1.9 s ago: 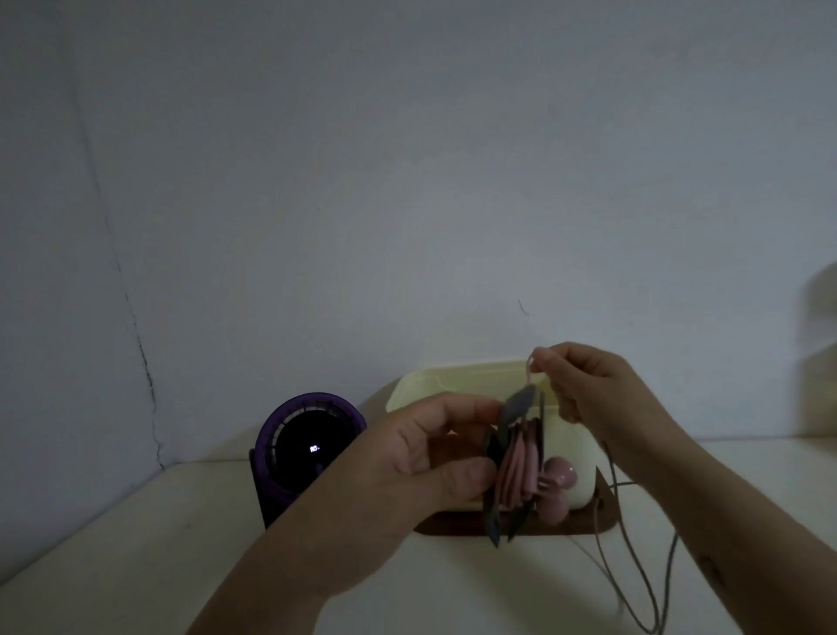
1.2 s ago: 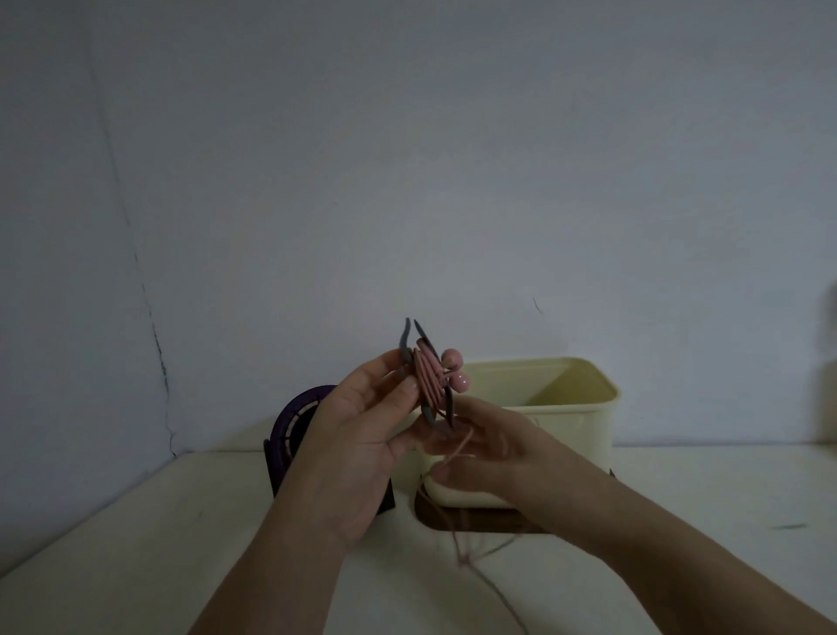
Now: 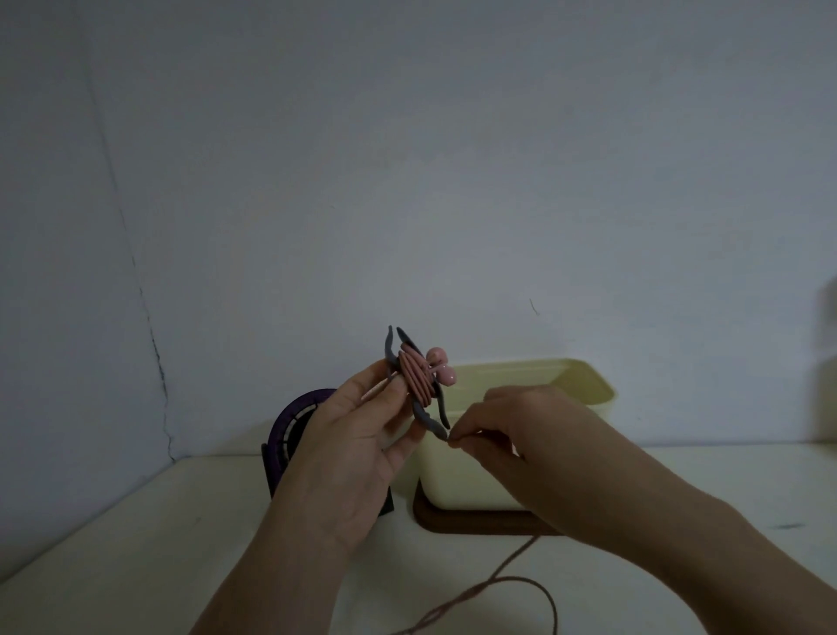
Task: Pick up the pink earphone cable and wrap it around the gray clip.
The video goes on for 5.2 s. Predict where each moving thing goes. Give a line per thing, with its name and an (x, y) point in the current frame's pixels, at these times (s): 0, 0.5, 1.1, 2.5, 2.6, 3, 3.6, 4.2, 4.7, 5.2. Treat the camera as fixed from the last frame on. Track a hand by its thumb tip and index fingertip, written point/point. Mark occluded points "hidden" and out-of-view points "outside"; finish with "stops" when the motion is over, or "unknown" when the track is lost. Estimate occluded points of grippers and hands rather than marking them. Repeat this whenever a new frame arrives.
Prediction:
gray clip: (405, 380) (436, 415) (435, 422) (454, 421) (455, 424) (451, 422) (438, 414) (446, 425) (466, 435) (490, 472)
pink earphone cable: (418, 374) (452, 411) (448, 416) (466, 413) (468, 416) (465, 414) (449, 407) (458, 415) (480, 431) (510, 474)
left hand: (407, 378)/(433, 355) (435, 413)/(456, 388) (442, 418)/(473, 399) (460, 416)/(478, 392) (464, 418)/(479, 392) (463, 422)/(492, 397) (444, 410)/(467, 389) (460, 423)/(489, 405) (469, 423)/(471, 405) (489, 462)/(515, 437)
right hand: (453, 421)/(429, 426) (472, 410)/(477, 429) (480, 425)/(501, 436) (488, 445)/(506, 465) (490, 449)/(510, 467) (502, 430)/(519, 438) (467, 478)/(479, 486) (491, 478)/(492, 486) (481, 407)/(490, 419) (505, 429)/(524, 430)

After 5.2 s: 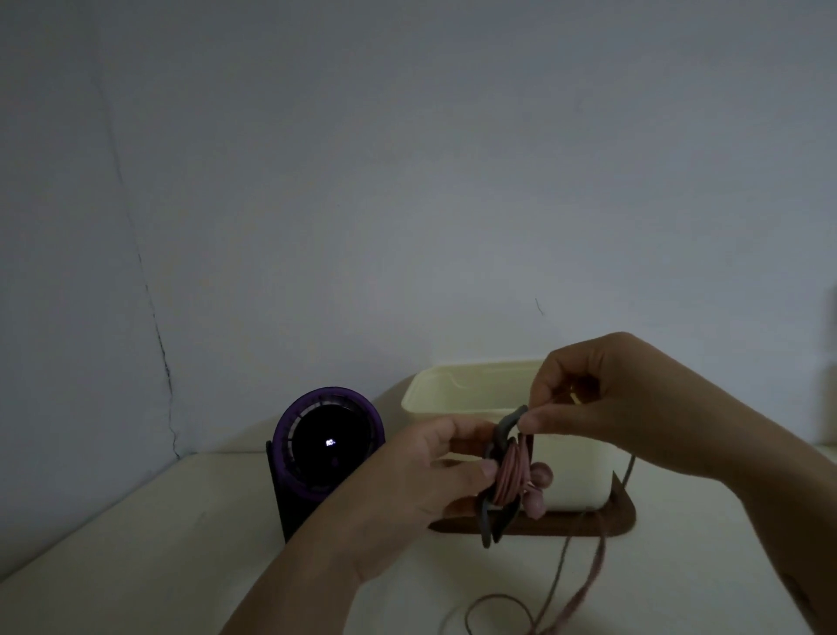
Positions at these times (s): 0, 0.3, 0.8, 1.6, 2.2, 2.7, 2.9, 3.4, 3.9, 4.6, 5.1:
gray clip: (496, 471) (505, 473) (446, 391) (468, 440) (430, 414) (468, 429) (470, 427) (481, 438) (491, 467) (495, 451) (453, 372)
pink earphone cable: (517, 474) (525, 479) (460, 388) (483, 437) (445, 407) (483, 424) (485, 423) (492, 433) (509, 469) (512, 450) (444, 368)
left hand: (494, 462)/(521, 437) (508, 469)/(532, 434) (447, 394)/(471, 364) (459, 435)/(477, 417) (436, 409)/(470, 393) (479, 416)/(482, 401) (476, 409)/(479, 394) (488, 417)/(487, 399) (491, 454)/(513, 436) (489, 441)/(510, 414) (439, 381)/(479, 347)
right hand: (512, 429)/(531, 429) (547, 410)/(543, 411) (466, 413)/(485, 454) (494, 410)/(498, 412) (489, 437)/(507, 459) (496, 399)/(506, 421) (484, 390)/(484, 411) (485, 387)/(487, 407) (510, 408)/(516, 404) (555, 379)/(523, 361) (472, 435)/(462, 454)

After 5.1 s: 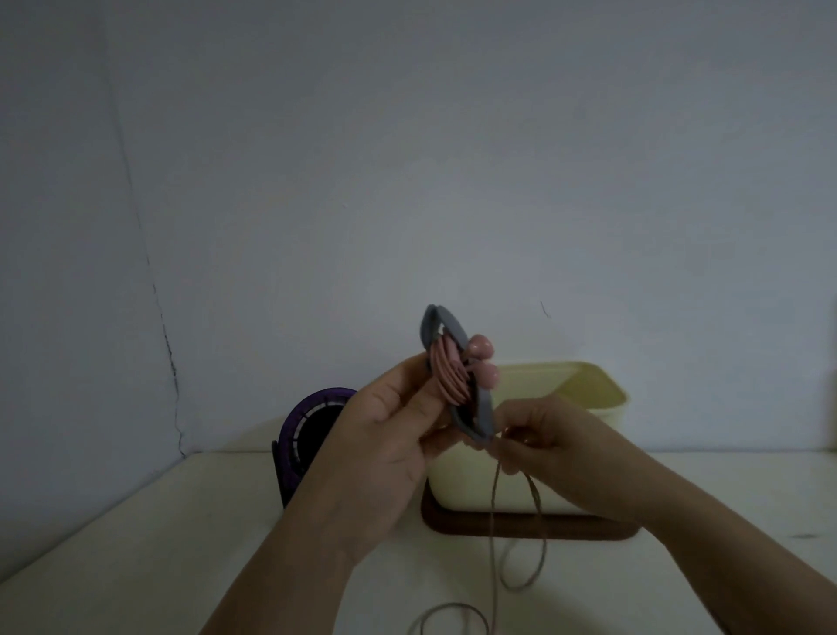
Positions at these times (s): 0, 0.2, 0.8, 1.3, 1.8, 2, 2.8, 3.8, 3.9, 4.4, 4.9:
gray clip: (460, 374) (399, 352) (323, 197) (282, 32) (103, 56) (122, 63) (361, 84) (452, 254) (457, 256) (471, 270) (463, 251)
pink earphone cable: (450, 371) (392, 351) (327, 206) (281, 35) (136, 85) (167, 108) (376, 95) (465, 211) (471, 215) (488, 262) (482, 243)
left hand: (446, 384)/(487, 350) (393, 358)/(423, 327) (327, 203)/(333, 162) (287, 33)/outside (107, 38)/outside (118, 36)/(132, 3) (357, 85)/(394, 52) (437, 224)/(440, 208) (441, 236)/(454, 222) (455, 270)/(466, 239) (447, 261)/(458, 216)
right hand: (478, 437)/(468, 456) (508, 413)/(492, 409) (538, 313)/(555, 325) (550, 198)/(576, 200) (616, 268)/(627, 304) (624, 291)/(636, 307) (407, 170)/(388, 185) (435, 181)/(457, 172) (450, 177)/(465, 175) (496, 182)/(495, 192) (505, 145)/(487, 153)

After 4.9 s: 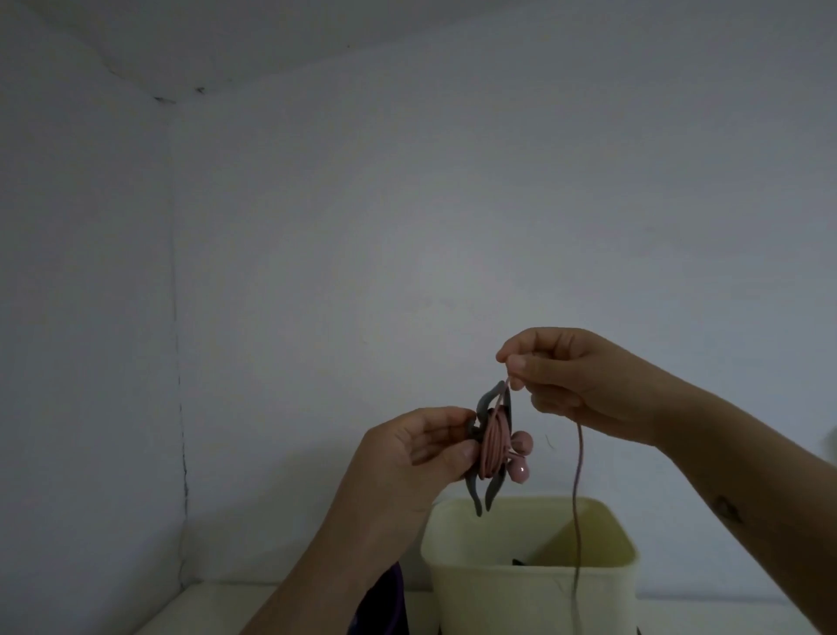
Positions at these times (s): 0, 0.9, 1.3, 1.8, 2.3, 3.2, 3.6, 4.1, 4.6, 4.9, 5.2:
gray clip: (481, 446) (427, 413) (427, 414) (473, 447) (494, 481) (440, 442) (441, 444) (500, 492) (516, 485) (451, 410) (445, 430)
pink earphone cable: (497, 444) (434, 407) (426, 404) (485, 446) (510, 482) (445, 436) (440, 434) (514, 501) (531, 483) (451, 404) (455, 426)
left hand: (467, 451)/(476, 420) (424, 412)/(444, 397) (425, 409)/(446, 395) (472, 448)/(473, 435) (487, 483)/(494, 468) (439, 440)/(458, 423) (443, 438)/(459, 421) (490, 493)/(501, 480) (516, 487)/(512, 460) (451, 415)/(472, 392) (446, 429)/(455, 414)
right hand: (512, 367)/(498, 367) (468, 451)/(457, 467) (480, 456)/(467, 476) (493, 430)/(507, 461) (514, 419)/(518, 428) (487, 482)/(475, 500) (498, 463)/(479, 477) (509, 465)/(553, 454) (504, 407)/(539, 457) (485, 444)/(485, 490) (475, 456)/(490, 478)

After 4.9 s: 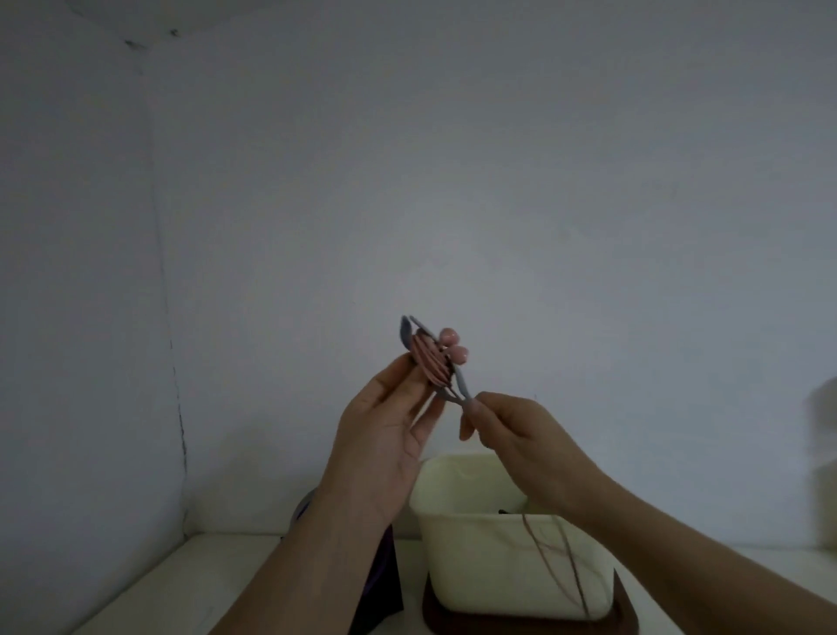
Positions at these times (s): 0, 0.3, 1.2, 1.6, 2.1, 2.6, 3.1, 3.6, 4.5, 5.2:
gray clip: (432, 363) (427, 384) (462, 405) (483, 416) (488, 403) (415, 370) (427, 356) (361, 300) (398, 286) (395, 312)
pink earphone cable: (433, 359) (436, 379) (475, 403) (498, 412) (503, 399) (416, 364) (426, 350) (363, 297) (403, 280) (402, 305)
left hand: (431, 368)/(453, 344) (428, 383)/(438, 368) (450, 407)/(458, 390) (469, 418)/(480, 396) (483, 407)/(487, 377) (411, 369)/(433, 342) (425, 356)/(440, 333) (360, 297)/(367, 277) (397, 286)/(409, 267) (391, 310)/(408, 297)
right hand: (467, 397)/(465, 442) (455, 408)/(470, 429) (518, 352)/(521, 361) (506, 342)/(510, 356) (503, 319)/(517, 358) (443, 437)/(442, 441) (461, 412)/(467, 442) (534, 404)/(496, 406) (408, 354)/(397, 350) (432, 344)/(419, 350)

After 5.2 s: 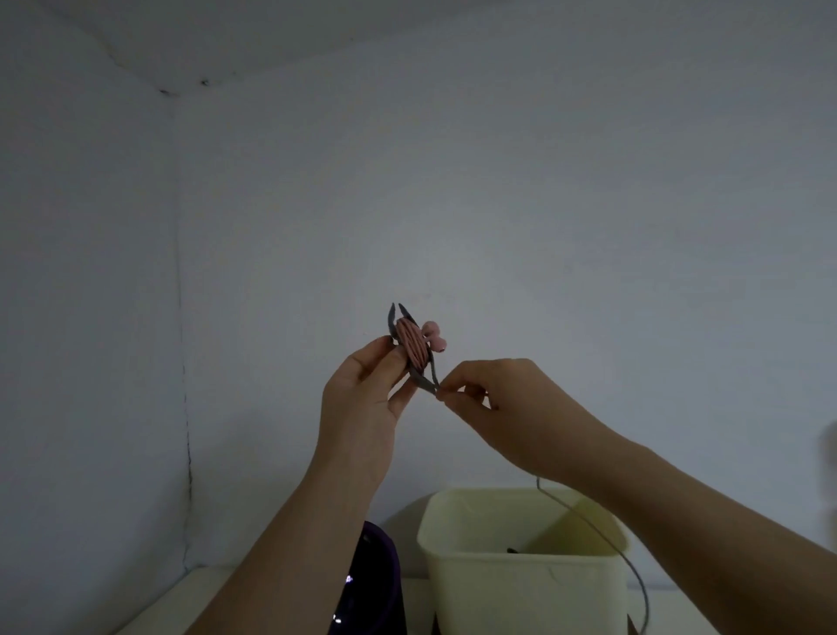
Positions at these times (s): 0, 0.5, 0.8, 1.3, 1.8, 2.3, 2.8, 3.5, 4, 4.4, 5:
gray clip: (408, 350) (472, 429) (487, 428) (503, 407) (422, 384) (445, 435) (484, 448) (443, 408) (429, 427) (443, 441) (488, 484)
pink earphone cable: (415, 343) (485, 428) (501, 428) (515, 405) (426, 377) (459, 435) (498, 447) (448, 405) (434, 420) (451, 432) (501, 486)
left hand: (404, 347)/(421, 334) (463, 425)/(472, 415) (475, 430)/(483, 412) (502, 412)/(507, 389) (422, 378)/(440, 361) (446, 434)/(451, 420) (474, 454)/(480, 436) (444, 413)/(458, 389) (431, 418)/(446, 404) (448, 437)/(459, 418) (483, 481)/(498, 451)
right hand: (443, 382)/(430, 387) (473, 385)/(512, 375) (501, 356)/(529, 374) (493, 400)/(461, 410) (459, 418)/(452, 447) (466, 378)/(467, 390) (507, 375)/(500, 396) (460, 434)/(453, 468) (464, 458)/(456, 473) (472, 442)/(459, 445) (511, 424)/(525, 431)

